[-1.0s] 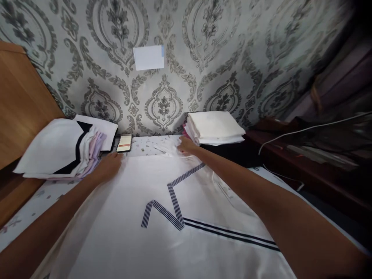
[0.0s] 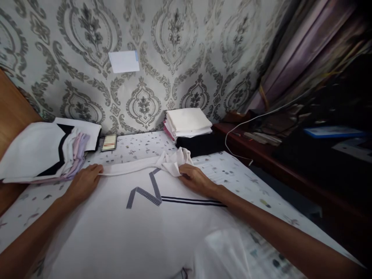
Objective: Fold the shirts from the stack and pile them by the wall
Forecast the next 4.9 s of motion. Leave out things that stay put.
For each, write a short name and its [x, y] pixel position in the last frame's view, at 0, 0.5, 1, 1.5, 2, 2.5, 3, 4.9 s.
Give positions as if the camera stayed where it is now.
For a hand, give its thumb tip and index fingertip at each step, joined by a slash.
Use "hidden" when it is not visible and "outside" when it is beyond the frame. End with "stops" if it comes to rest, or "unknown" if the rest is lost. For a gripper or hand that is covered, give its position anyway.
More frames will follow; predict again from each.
white shirt with navy stripes: [148, 213] [149, 214] [150, 215] [132, 224] [145, 215] [144, 214] [144, 219] [139, 227]
left hand: [98, 174]/[101, 176] [99, 166]/[99, 166] unknown
right hand: [182, 175]/[182, 180] [182, 147]/[182, 150] [185, 150]/[185, 150] [228, 140]/[237, 137] [177, 148]/[174, 147] [176, 153]/[170, 151] [200, 172]/[197, 173] [213, 193]/[216, 194]

